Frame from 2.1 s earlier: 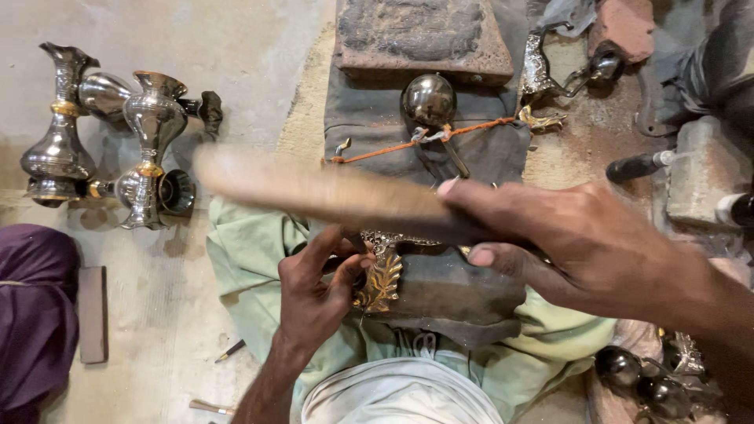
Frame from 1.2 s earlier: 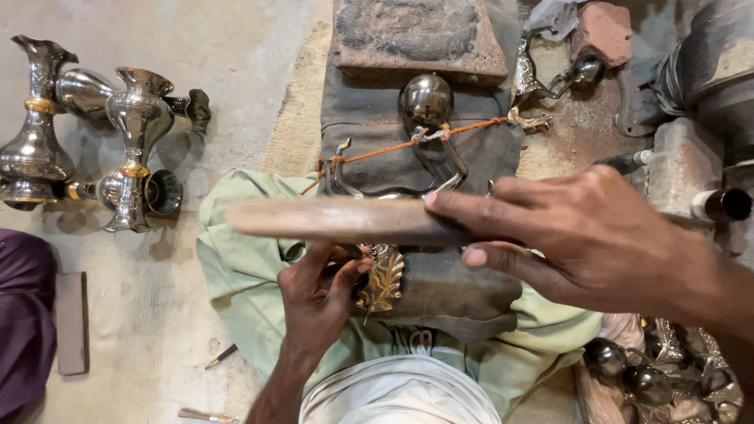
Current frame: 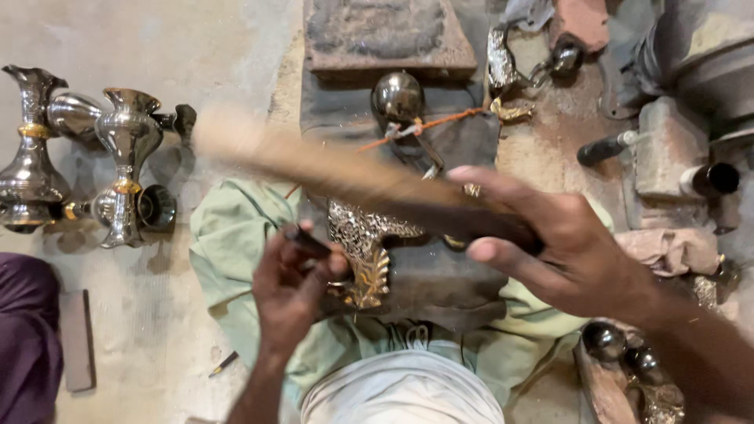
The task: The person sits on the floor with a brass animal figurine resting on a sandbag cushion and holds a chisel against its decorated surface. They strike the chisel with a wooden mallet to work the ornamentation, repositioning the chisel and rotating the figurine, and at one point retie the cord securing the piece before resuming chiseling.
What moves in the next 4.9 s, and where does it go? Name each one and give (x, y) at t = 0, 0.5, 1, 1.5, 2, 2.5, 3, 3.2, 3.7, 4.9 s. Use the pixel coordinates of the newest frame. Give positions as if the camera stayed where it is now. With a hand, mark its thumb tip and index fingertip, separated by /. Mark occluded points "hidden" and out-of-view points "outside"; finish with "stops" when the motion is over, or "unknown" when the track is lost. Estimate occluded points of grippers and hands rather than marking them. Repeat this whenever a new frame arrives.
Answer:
wooden mallet stick: (371, 186) (474, 291) (455, 289) (474, 295) (507, 295) (456, 267) (503, 254) (543, 244) (468, 225) (456, 190)
dark steel chisel: (311, 244) (421, 241) (428, 241) (420, 242) (424, 232) (412, 228) (418, 220) (419, 219) (401, 209) (395, 197)
left hand: (333, 263)/(311, 225) (383, 243)/(445, 231) (377, 230)/(450, 230) (367, 233)/(429, 232) (372, 223)/(440, 218) (375, 225)/(436, 211) (371, 219)/(434, 205) (372, 222)/(434, 203) (372, 217)/(418, 193) (360, 220)/(396, 180)
right hand: (476, 242)/(462, 167) (461, 354)/(465, 324) (444, 357)/(454, 330) (439, 363)/(446, 350) (454, 358)/(465, 328) (462, 356)/(478, 319) (473, 344)/(485, 306) (489, 343)/(497, 302) (495, 324)/(506, 286) (518, 281)/(517, 252)

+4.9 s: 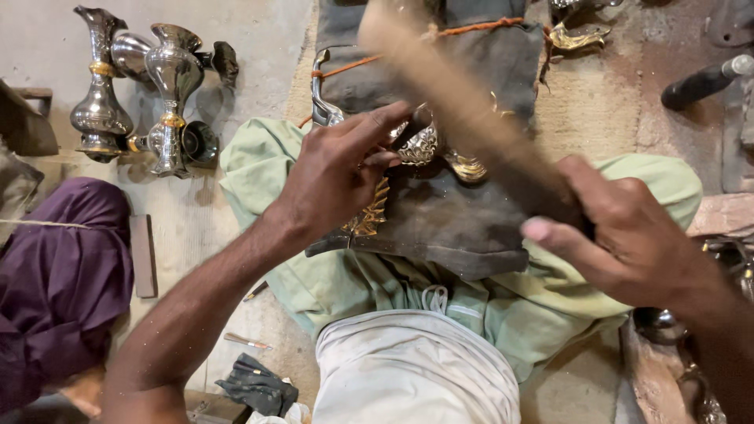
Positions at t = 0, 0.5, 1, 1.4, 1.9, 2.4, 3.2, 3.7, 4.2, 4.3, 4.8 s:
wooden mallet stick: (477, 124) (504, 99) (453, 120) (448, 117) (500, 43) (453, 105) (455, 100) (518, 99) (643, 162) (640, 192) (583, 167)
dark steel chisel: (406, 130) (397, 133) (388, 136) (387, 134) (388, 125) (392, 123) (395, 127) (399, 113) (462, 156) (460, 154) (449, 154)
left hand: (370, 154)/(404, 108) (362, 159)/(394, 101) (377, 156)/(385, 98) (374, 156)/(385, 97) (375, 154)/(385, 91) (388, 149)/(389, 91) (383, 151)/(398, 79) (391, 146)/(416, 88) (412, 161)/(481, 135) (407, 164)/(483, 132) (398, 161)/(463, 127)
right hand: (534, 228)/(545, 200) (523, 221)/(538, 194) (520, 207)/(538, 173) (516, 199)/(535, 172) (537, 188)/(558, 162) (517, 187)/(539, 166) (534, 176)/(545, 152) (556, 219)/(564, 188) (605, 183)/(628, 192) (612, 187)/(626, 185) (612, 177)/(628, 164)

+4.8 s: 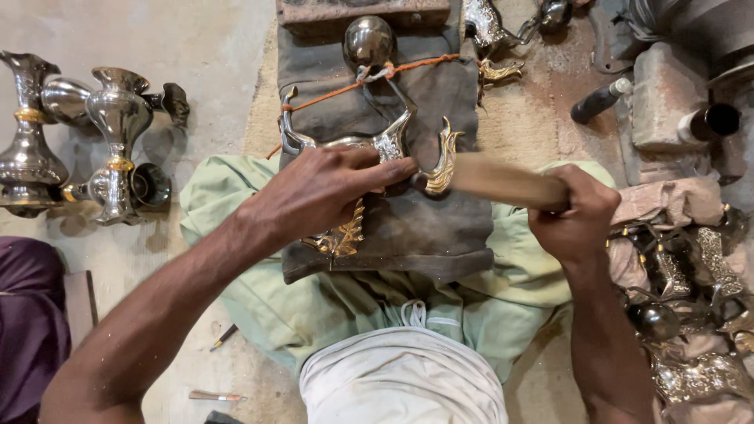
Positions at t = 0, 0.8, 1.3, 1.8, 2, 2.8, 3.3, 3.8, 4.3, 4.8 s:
wooden mallet stick: (512, 185) (484, 166) (469, 159) (453, 146) (452, 143) (480, 97) (452, 148) (461, 135) (478, 104) (473, 52)
dark steel chisel: (403, 184) (384, 177) (369, 179) (361, 173) (354, 171) (358, 164) (354, 168) (286, 72) (317, 82) (286, 98)
engraved brass horse figurine on a ball: (368, 155) (368, 155) (368, 155) (368, 155) (368, 155) (368, 155) (368, 155) (368, 155) (360, 176) (365, 170)
left hand: (358, 194)/(412, 160) (352, 195)/(391, 158) (340, 199)/(380, 160) (337, 194)/(369, 157) (328, 198)/(369, 152) (332, 191)/(358, 143) (351, 188)/(368, 145) (304, 101)/(284, 49) (335, 104)/(315, 70) (310, 109)/(283, 90)
right hand: (535, 191)/(545, 180) (519, 173)/(527, 156) (515, 158)/(517, 140) (503, 157)/(515, 140) (507, 145)/(510, 127) (507, 140)/(509, 130) (511, 161)/(507, 132) (449, 193)/(463, 181) (450, 172)/(463, 163) (443, 132)/(460, 120)

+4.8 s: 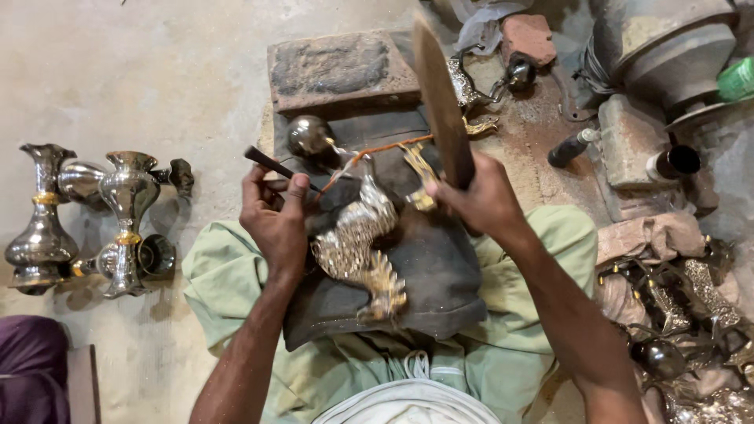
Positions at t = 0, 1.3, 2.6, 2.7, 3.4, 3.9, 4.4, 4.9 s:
wooden mallet stick: (445, 118) (487, 315) (459, 293) (489, 294) (466, 292) (486, 289) (465, 298) (483, 297)
dark steel chisel: (280, 168) (428, 232) (420, 225) (422, 225) (418, 223) (422, 221) (425, 231) (423, 225)
engraved brass horse figurine on a ball: (356, 230) (344, 248) stops
left hand: (302, 177)/(277, 162) (407, 241)/(449, 217) (394, 235)/(438, 212) (395, 234)/(444, 213) (394, 233)/(439, 208) (405, 233)/(451, 206) (400, 238)/(448, 218) (395, 233)/(443, 211)
right hand: (426, 189)/(441, 176) (473, 351)/(464, 333) (464, 344)/(453, 320) (481, 346)/(470, 327) (468, 346)/(461, 324) (481, 341)/(472, 328) (460, 355)/(457, 325) (464, 350)/(462, 334)

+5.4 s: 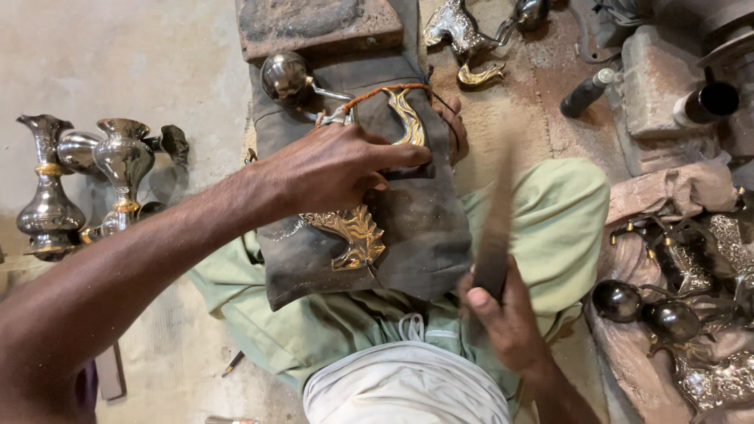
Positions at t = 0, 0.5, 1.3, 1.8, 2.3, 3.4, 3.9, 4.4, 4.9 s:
wooden mallet stick: (494, 236) (474, 217) (440, 38) (420, 39) (442, 109) (266, 94) (213, 116) (252, 113) (233, 104)
dark steel chisel: (408, 173) (406, 168) (212, 105) (225, 85) (211, 91) (241, 214) (245, 221) (258, 222) (262, 221)
engraved brass horse figurine on a ball: (332, 207) (332, 207) (349, 177) (360, 175) (368, 204) (346, 198) stops
left hand: (377, 184)/(429, 152) (374, 181)/(424, 147) (240, 107)/(199, 85) (250, 93)/(210, 66) (241, 108)/(210, 69) (259, 211)/(230, 175) (267, 217)/(239, 187) (279, 218)/(259, 194) (280, 220)/(266, 191)
right hand: (478, 285)/(478, 268) (475, 284)/(474, 262) (426, 121)/(445, 95) (429, 125)/(441, 83) (451, 192)/(462, 169) (301, 65)/(258, 57) (244, 72)/(191, 53) (293, 68)/(249, 45) (279, 66)/(245, 35)

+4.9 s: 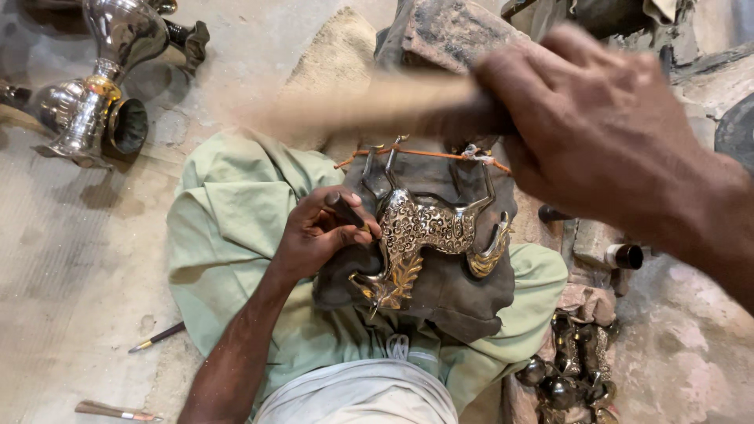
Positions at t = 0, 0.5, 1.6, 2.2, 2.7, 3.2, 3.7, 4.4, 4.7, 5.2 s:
wooden mallet stick: (424, 108) (429, 94) (484, 170) (438, 105) (467, 117) (459, 158) (462, 160) (446, 176) (434, 156) (449, 224)
dark steel chisel: (349, 213) (355, 217) (369, 236) (366, 229) (372, 233) (371, 240) (365, 238) (362, 240) (365, 244) (369, 255)
left hand: (371, 221)/(369, 187) (374, 222)/(373, 190) (379, 230)/(389, 202) (376, 237)/(383, 210) (377, 240)/(387, 216) (378, 245)/(389, 219) (374, 244)/(381, 219) (369, 249)/(377, 233) (365, 254)/(378, 235) (357, 257)/(373, 235)
right hand: (507, 116)/(497, 73) (512, 140)/(510, 70) (528, 163)/(503, 132) (524, 174)/(530, 125) (527, 182)/(545, 126) (542, 188)/(543, 135) (524, 202)/(532, 147) (506, 210)/(515, 154) (523, 220)/(530, 163) (526, 218)/(512, 190)

